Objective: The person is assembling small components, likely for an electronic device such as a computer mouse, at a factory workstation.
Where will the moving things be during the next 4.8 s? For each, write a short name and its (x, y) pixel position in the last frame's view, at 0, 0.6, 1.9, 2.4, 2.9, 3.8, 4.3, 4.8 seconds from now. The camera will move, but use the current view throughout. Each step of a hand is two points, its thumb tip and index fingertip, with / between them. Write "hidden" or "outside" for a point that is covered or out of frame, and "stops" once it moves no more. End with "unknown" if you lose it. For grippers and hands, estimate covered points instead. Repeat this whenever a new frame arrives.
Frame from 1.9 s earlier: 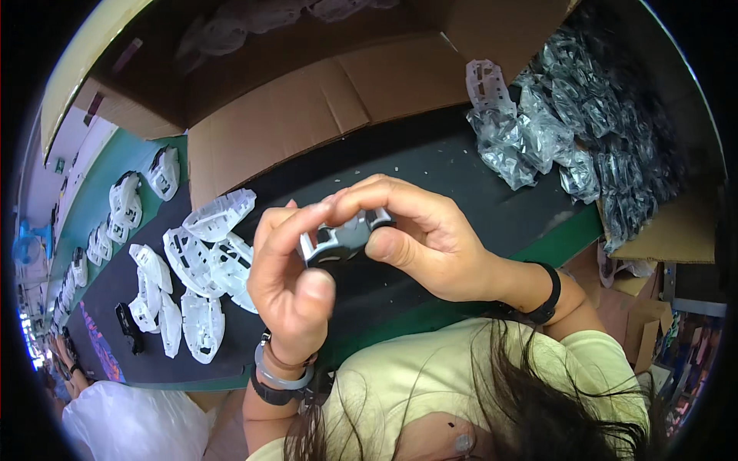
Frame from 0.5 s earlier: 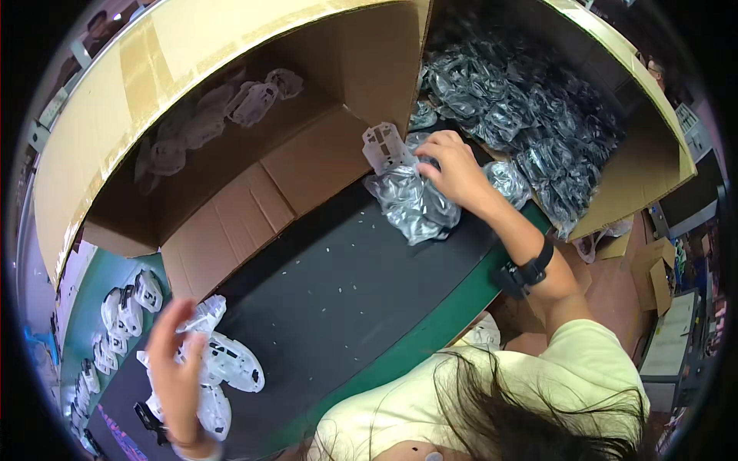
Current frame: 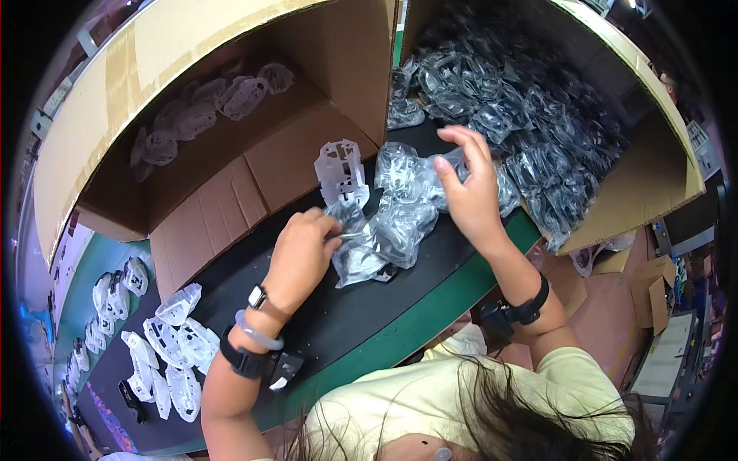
white plastic mouse shell: (341, 173) (235, 244) (202, 286) stops
bunch of clear plastic bags: (360, 248) (310, 304) (317, 321) (303, 293) (311, 294) (311, 335) (315, 324) (303, 318)
clear bag with grey part: hidden (392, 236) (392, 236) (392, 236) (392, 236) (301, 226) (331, 254) (360, 249)
left hand: (338, 244)/(339, 227) (275, 290)/(270, 293) (271, 312)/(264, 299) (255, 303)/(241, 287) (274, 261)/(249, 222) (278, 259)/(294, 246) (320, 265)/(304, 223) (300, 265)/(299, 247)
right hand: (436, 156)/(440, 135) (235, 214)/(230, 187) (332, 286)/(331, 282) (345, 258)/(337, 256) (415, 172)/(415, 149) (317, 232)/(298, 189) (353, 242)/(330, 204) (374, 223)/(366, 219)

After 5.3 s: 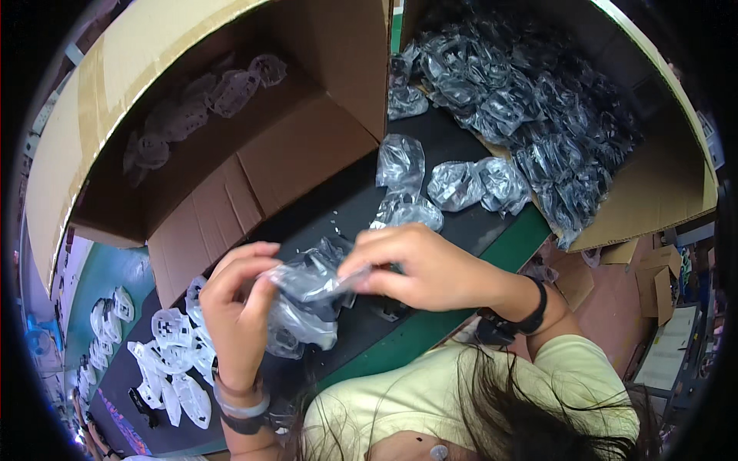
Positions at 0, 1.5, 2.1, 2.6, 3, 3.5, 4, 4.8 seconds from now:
bunch of clear plastic bags: (297, 325) (288, 348) (205, 392) (270, 353) (277, 330) (245, 334) (268, 340) (261, 317)
clear bag with grey part: (400, 161) (267, 264) (253, 308) (258, 278) hidden hidden hidden hidden
clear bag with grey part: (407, 212) (407, 212) (407, 212) (407, 212) (407, 212) (355, 215) (304, 269) hidden
left hand: (276, 274)/(274, 268) (242, 298)/(249, 307) (263, 264)/(269, 280) (243, 317)/(236, 325) (223, 327)/(230, 339) (213, 316)/(202, 324) (255, 308)/(249, 297) (215, 291)/(201, 324)
right hand: (365, 283)/(349, 274) (289, 242)/(262, 229) (286, 283)/(261, 263) (276, 271)/(273, 263) (408, 189)/(400, 166) (356, 182)/(357, 179) (307, 228)/(311, 221) (432, 235)/(429, 231)

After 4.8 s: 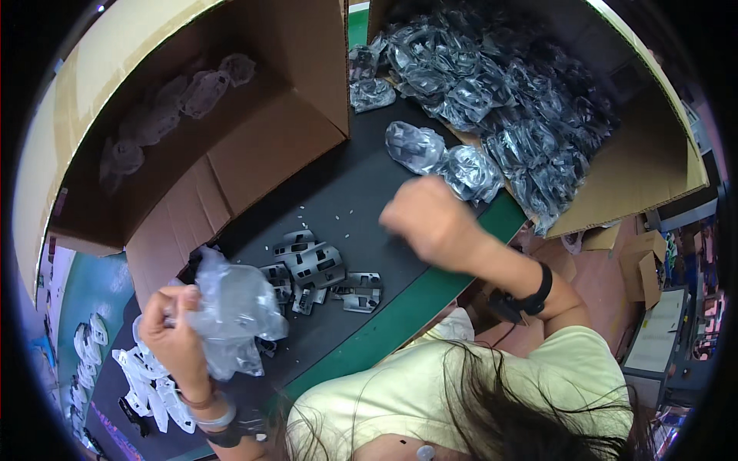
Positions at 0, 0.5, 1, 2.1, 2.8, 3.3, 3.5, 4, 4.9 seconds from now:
bunch of clear plastic bags: (234, 313) (207, 330) (196, 308) (229, 335) (209, 313) (221, 345) (228, 332) (218, 338) (224, 333)
clear bag with grey part: (414, 146) (403, 133) (352, 215) (327, 221) (359, 268) hidden hidden hidden hidden
clear bag with grey part: (469, 173) (469, 173) (469, 173) (469, 173) (469, 173) (469, 173) (469, 173) (404, 193) (245, 263)
left hand: (188, 289)/(177, 323) (179, 300)/(169, 292) (217, 282)/(202, 274) (207, 322)/(195, 328) (175, 299)/(178, 278) (204, 321)/(181, 296) (210, 316)/(199, 311) (176, 322)/(167, 298) (179, 303)/(197, 275)
right hand: (400, 225)/(396, 220) (410, 166)/(401, 156) (344, 195)/(341, 159) (359, 220)/(361, 222) (322, 221)/(358, 232) (197, 322)/(195, 311) (254, 320)/(249, 310) (410, 182)/(417, 178) (257, 199)/(235, 213)

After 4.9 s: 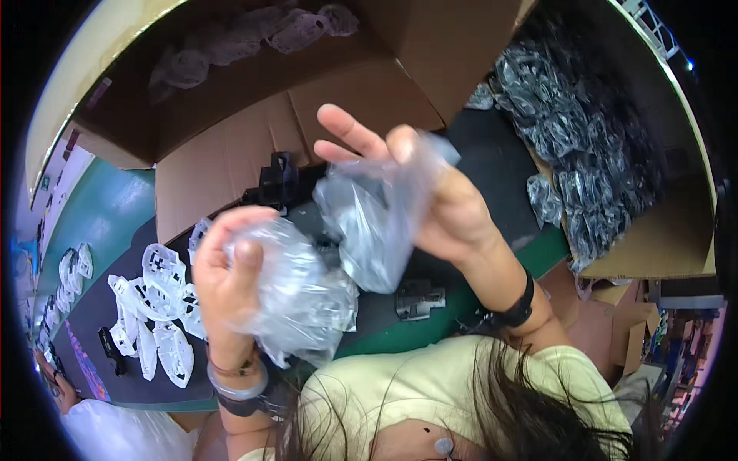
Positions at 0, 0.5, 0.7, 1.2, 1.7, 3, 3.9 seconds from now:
bunch of clear plastic bags: (294, 288) (327, 276) (303, 291) (263, 284) (273, 260) (294, 284) (261, 278)
clear bag with grey part: (375, 213) (350, 211) (351, 213) (401, 175) (375, 227) hidden hidden
clear bag with grey part: (544, 198) (544, 198) (544, 198) (544, 198) (544, 198) (544, 198) (468, 157)
left hand: (253, 238)/(268, 210) (332, 248)/(322, 237) (308, 259)/(302, 226) (259, 338)/(250, 330) (238, 241)/(200, 233) (261, 275)/(257, 255) (178, 262)/(188, 250)
right hand: (425, 150)/(386, 154) (339, 211)/(332, 199) (384, 195)/(373, 194) (440, 66)/(412, 89) (330, 223)/(325, 187) (451, 260)/(447, 222) (485, 167)/(484, 163)

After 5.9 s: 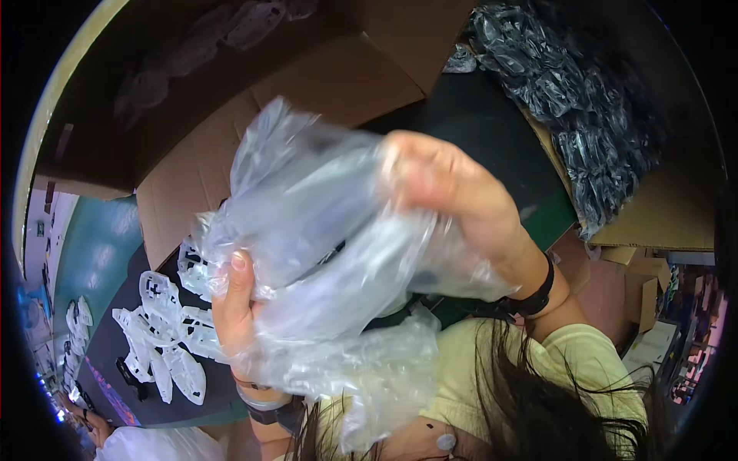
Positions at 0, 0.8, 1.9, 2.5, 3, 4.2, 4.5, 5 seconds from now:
bunch of clear plastic bags: (329, 277) (249, 327) (294, 383) (294, 307) (202, 280) (301, 341) (478, 306) (586, 293)
clear bag with grey part: hidden (366, 249) (374, 255) (363, 242) (382, 248) (484, 289) hidden hidden
left hand: (221, 232)/(267, 211) (174, 263)/(199, 251) (226, 372)/(188, 277) (267, 255)/(250, 270) (153, 282)/(158, 290) (277, 303)/(280, 289) (550, 299)/(516, 230) (611, 259)/(611, 263)
right hand: (409, 169)/(385, 186) (404, 246)/(397, 268) (440, 201)/(452, 203) (421, 197)/(423, 201) (545, 107)/(519, 84) (558, 183)/(534, 152) (442, 310)/(456, 175) (596, 277)/(595, 262)

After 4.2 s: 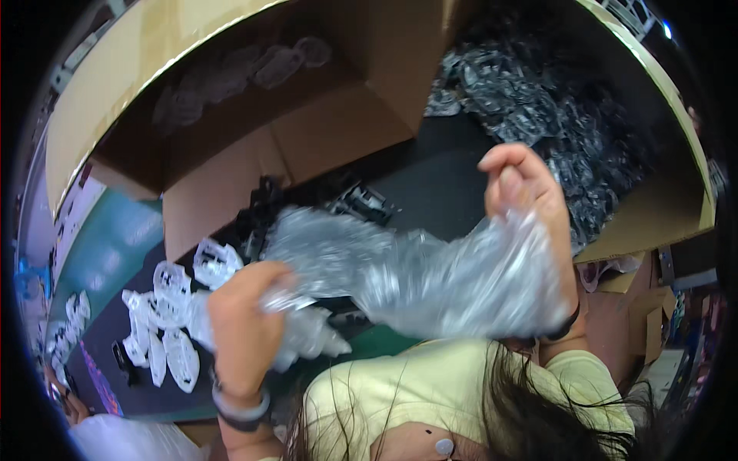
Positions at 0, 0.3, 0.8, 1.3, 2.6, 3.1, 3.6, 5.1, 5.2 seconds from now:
bunch of clear plastic bags: (294, 323) (435, 273) (577, 315) (516, 254) hidden hidden hidden hidden hidden
bunch of bagged grey parts: hidden hidden hidden hidden (533, 122) (467, 203) (448, 255) (412, 254) (412, 254)
clear bag with grey part: hidden hidden hidden hidden hidden (458, 84) (458, 135) (391, 180) (383, 180)
left hand: (279, 287)/(282, 275) (469, 233)/(458, 210) (600, 280)/(601, 284) (544, 324)/(548, 307) (452, 63)/(430, 61) (461, 89)/(451, 83) (450, 178)/(451, 165) (380, 223)/(364, 179) (353, 212)/(338, 180)
right hand: (498, 180)/(481, 161) (406, 277)/(419, 181) (587, 299)/(585, 286) (504, 270)/(515, 260) (532, 144)/(534, 135) (456, 182)/(461, 174) (405, 169)/(387, 147) (409, 203)/(397, 157) (399, 206)/(387, 172)

